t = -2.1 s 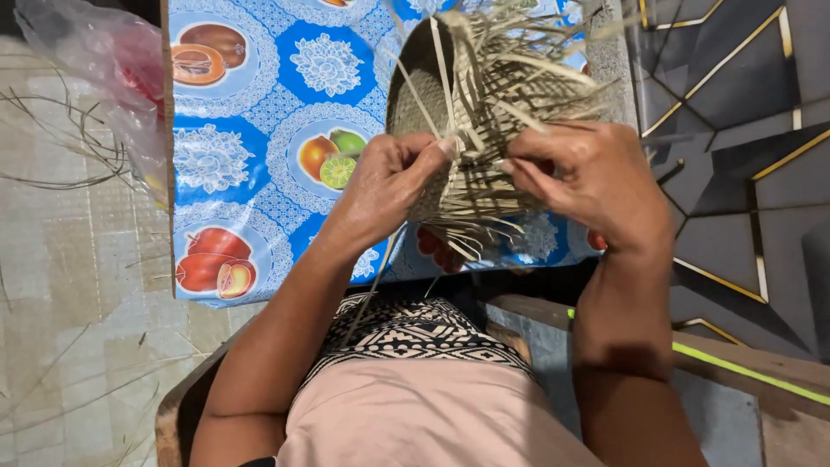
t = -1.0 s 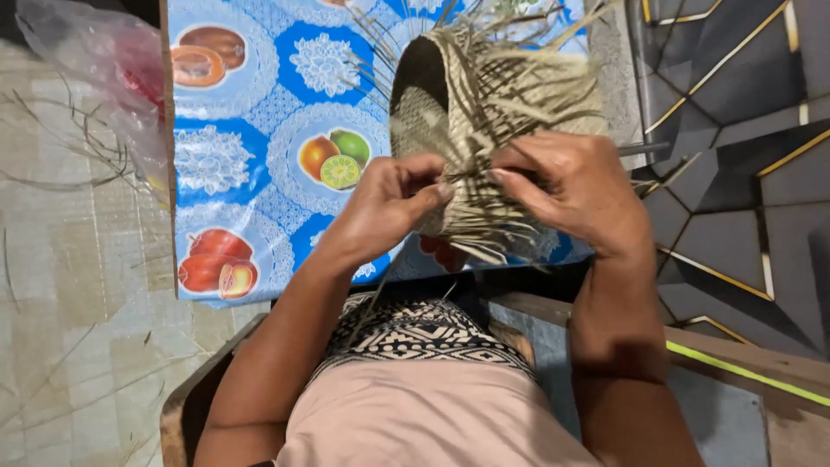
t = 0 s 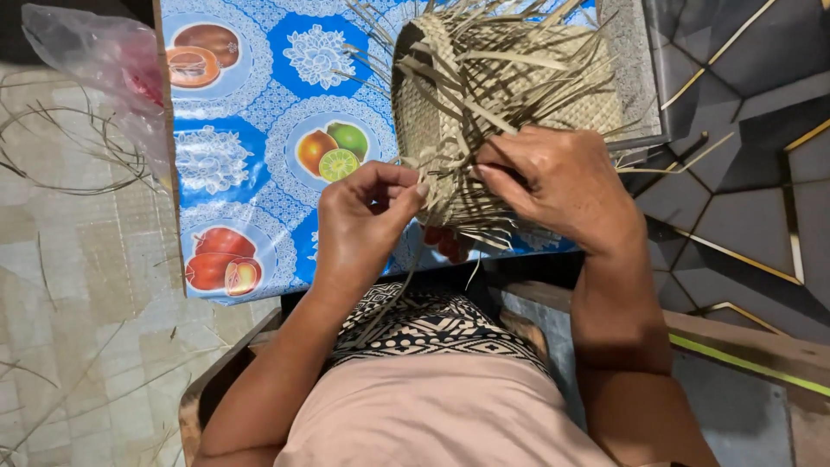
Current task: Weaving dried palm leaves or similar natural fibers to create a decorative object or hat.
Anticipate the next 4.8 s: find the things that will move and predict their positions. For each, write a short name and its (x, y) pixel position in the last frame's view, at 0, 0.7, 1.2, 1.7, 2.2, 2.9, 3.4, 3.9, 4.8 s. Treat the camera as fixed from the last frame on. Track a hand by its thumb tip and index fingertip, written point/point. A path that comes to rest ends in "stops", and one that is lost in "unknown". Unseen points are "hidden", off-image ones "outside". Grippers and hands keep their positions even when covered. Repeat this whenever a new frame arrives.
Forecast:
woven palm-leaf basket: (499, 117) (497, 117) (494, 115) (494, 112) (495, 111) (495, 109) (495, 109) (486, 101) (487, 95)
thin metal weaving tool: (622, 143) (613, 140) (609, 138) (605, 138) (610, 140) (617, 141) (651, 151) (634, 162) (616, 164)
left hand: (425, 190)/(416, 183) (429, 192)/(431, 190) (426, 190)/(422, 184) (426, 174)/(417, 161) (433, 166)/(424, 179) (438, 156)/(445, 157) (436, 161)/(436, 157) (400, 148)/(420, 143) (440, 170)/(424, 134)
right hand: (480, 161)/(487, 172) (476, 166)/(483, 172) (471, 166)/(481, 170) (466, 167)/(485, 175) (473, 161)/(477, 168) (473, 166)/(486, 176) (497, 167)/(513, 176) (486, 150)/(495, 157) (480, 155)/(486, 161)

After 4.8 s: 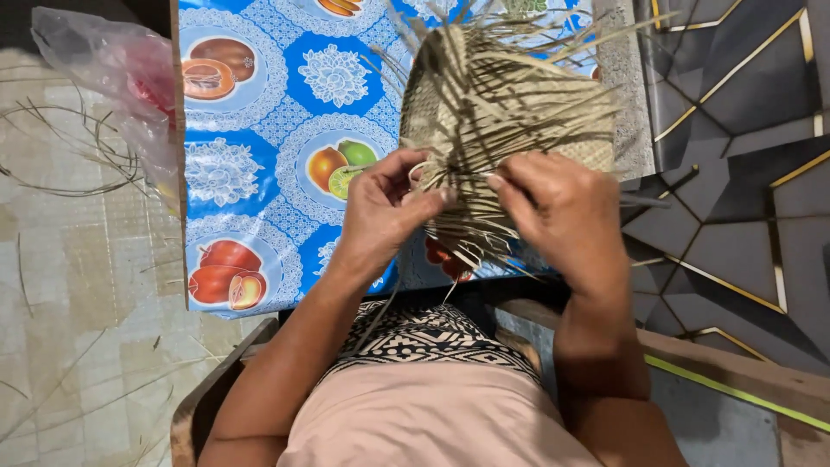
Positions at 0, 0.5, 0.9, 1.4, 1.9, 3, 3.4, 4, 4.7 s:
woven palm-leaf basket: (506, 127) (503, 130) (498, 131) (493, 130) (495, 132) (497, 133) (498, 139) stops
thin metal weaving tool: (628, 198) (618, 210) (609, 216) (634, 178) (683, 196) (635, 193) (649, 190) (671, 186) (671, 170)
left hand: (458, 196)/(443, 160) (432, 169)/(435, 161) (426, 184)/(431, 173) (425, 176)/(426, 172) (426, 195)/(417, 172) (419, 160)/(412, 206) (440, 186)/(438, 173) (431, 177)/(445, 184) (437, 177)/(447, 192)
right hand: (496, 183)/(502, 188) (486, 176)/(490, 180) (477, 189)/(487, 193) (497, 172)/(509, 180) (550, 164)/(569, 176) (618, 206)/(599, 190) (559, 207)/(556, 211) (504, 170)/(514, 174) (502, 171)/(513, 169)

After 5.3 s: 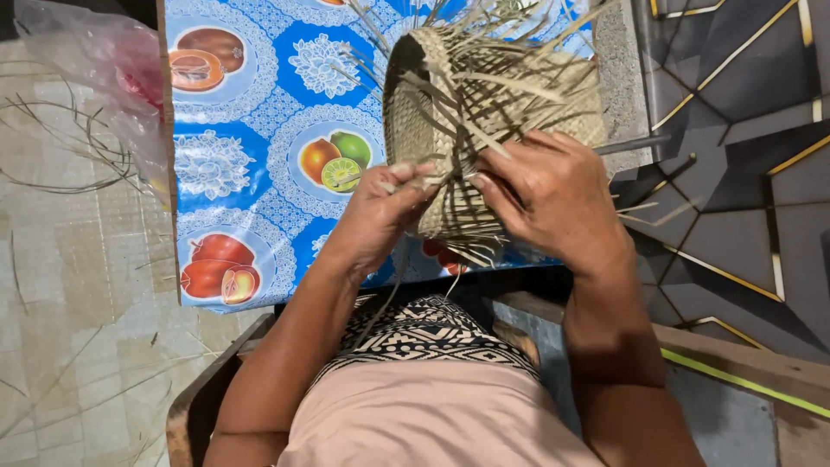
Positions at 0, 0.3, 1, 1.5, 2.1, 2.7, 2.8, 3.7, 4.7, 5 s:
woven palm-leaf basket: (490, 127) (493, 129) (500, 132) (496, 132) (494, 132) (494, 131) (493, 132) (486, 135) (479, 137) (469, 140)
thin metal weaving tool: (620, 147) (619, 151) (622, 156) (615, 150) (615, 149) (613, 151) (612, 153) (725, 154) (684, 165) (670, 169)
left hand: (436, 188)/(450, 176) (419, 173)/(416, 153) (380, 187)/(383, 189) (432, 192)/(423, 196) (433, 192)/(424, 191) (434, 193)/(425, 187) (434, 185)/(418, 179) (421, 172)/(427, 181) (432, 190)/(419, 159) (408, 160)/(409, 201)
right hand: (474, 173)/(484, 166) (474, 172)/(482, 162) (476, 173)/(483, 168) (479, 173)/(493, 178) (478, 175)/(491, 175) (483, 176)/(501, 186) (472, 178)/(485, 174) (569, 133)/(575, 154) (645, 171)/(634, 148) (491, 166)/(506, 185)

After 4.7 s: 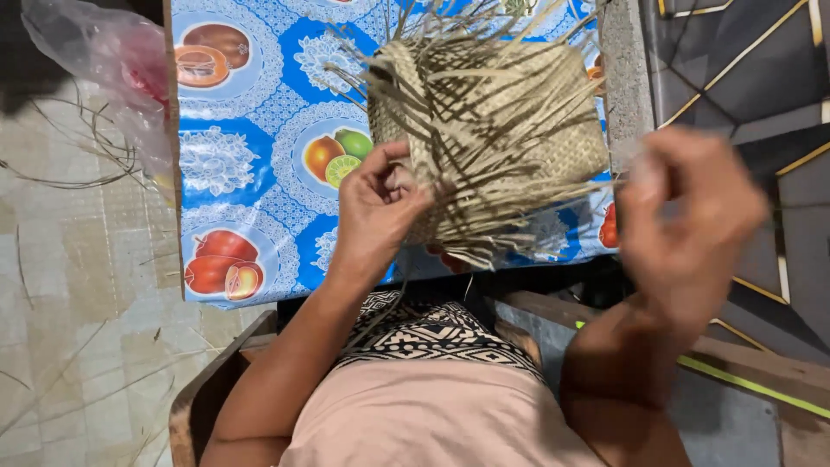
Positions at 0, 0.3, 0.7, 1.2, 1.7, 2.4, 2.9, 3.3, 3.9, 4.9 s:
woven palm-leaf basket: (485, 135) (476, 138) (471, 138) (471, 135) (470, 132) (467, 127) (475, 130) (474, 132) (471, 131) (461, 126)
thin metal weaving tool: (694, 164) (680, 167) (686, 148) (679, 128) (669, 115) (677, 101) (612, 107) (606, 121) (618, 99) (588, 87)
left hand: (437, 187)/(425, 157) (414, 157)/(415, 198) (418, 160)/(416, 201) (425, 177)/(431, 173) (419, 168)/(422, 173) (415, 138)/(423, 175) (422, 151)/(427, 178) (408, 146)/(413, 131) (433, 182)/(430, 197) (415, 174)/(420, 183)
right hand: (653, 169)/(643, 146) (497, 164)/(513, 182) (506, 150)/(513, 169) (502, 139)/(510, 152) (489, 139)/(506, 147) (490, 128)/(510, 142) (481, 151)/(492, 152) (464, 159)/(473, 153) (478, 147)/(486, 130) (479, 144)/(477, 143)

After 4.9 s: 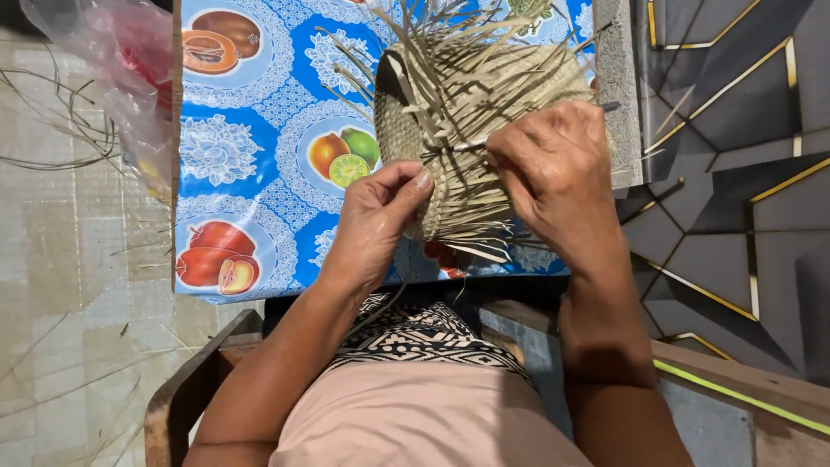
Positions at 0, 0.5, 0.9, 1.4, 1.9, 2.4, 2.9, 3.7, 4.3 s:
woven palm-leaf basket: (480, 135) (479, 133) (480, 132) (483, 130) (492, 126) (493, 131) (496, 139) stops
thin metal weaving tool: (604, 108) (592, 105) (521, 119) (503, 115) (540, 98) (536, 116) (599, 136) (603, 151) (605, 151)
left hand: (430, 179)/(434, 187) (436, 174)/(432, 184) (423, 162)/(431, 178) (434, 171)/(430, 194) (431, 179)/(435, 192) (436, 184)/(435, 190) (418, 155)/(418, 145) (401, 168)/(397, 165) (410, 187)/(417, 185)
right hand: (495, 154)/(495, 152) (494, 153)/(497, 153) (481, 136)/(487, 114) (495, 110)/(493, 105) (471, 182)/(489, 160) (474, 184)/(486, 166) (472, 155)/(480, 140) (483, 162)/(483, 156) (483, 166)/(486, 162)

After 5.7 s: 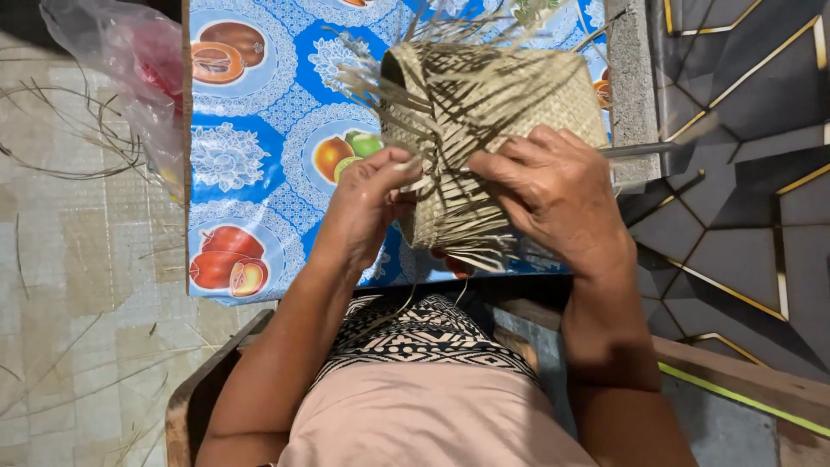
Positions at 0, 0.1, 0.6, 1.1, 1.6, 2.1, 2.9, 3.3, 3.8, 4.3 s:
woven palm-leaf basket: (490, 136) (491, 136) (491, 140) (486, 142) (486, 137) (487, 144) (484, 134) (483, 131) (451, 90) (432, 98)
thin metal weaving tool: (622, 152) (626, 152) (637, 156) (634, 141) (631, 125) (523, 146) (508, 131) (499, 142) (518, 161) (595, 204)
left hand: (422, 167)/(410, 174) (424, 165)/(421, 176) (424, 173)/(434, 174) (422, 170)/(427, 178) (426, 166)/(420, 186) (438, 175)/(431, 190) (412, 132)/(438, 164) (429, 169)/(423, 162) (439, 113)/(438, 125) (368, 114)/(387, 149)
right hand: (489, 169)/(472, 159) (493, 170)/(480, 162) (514, 175)/(494, 172) (578, 133)/(560, 125) (620, 120)/(609, 118) (494, 137)/(506, 144) (485, 122)/(490, 128) (478, 135)/(481, 137) (483, 156)/(506, 147) (464, 174)/(459, 163)

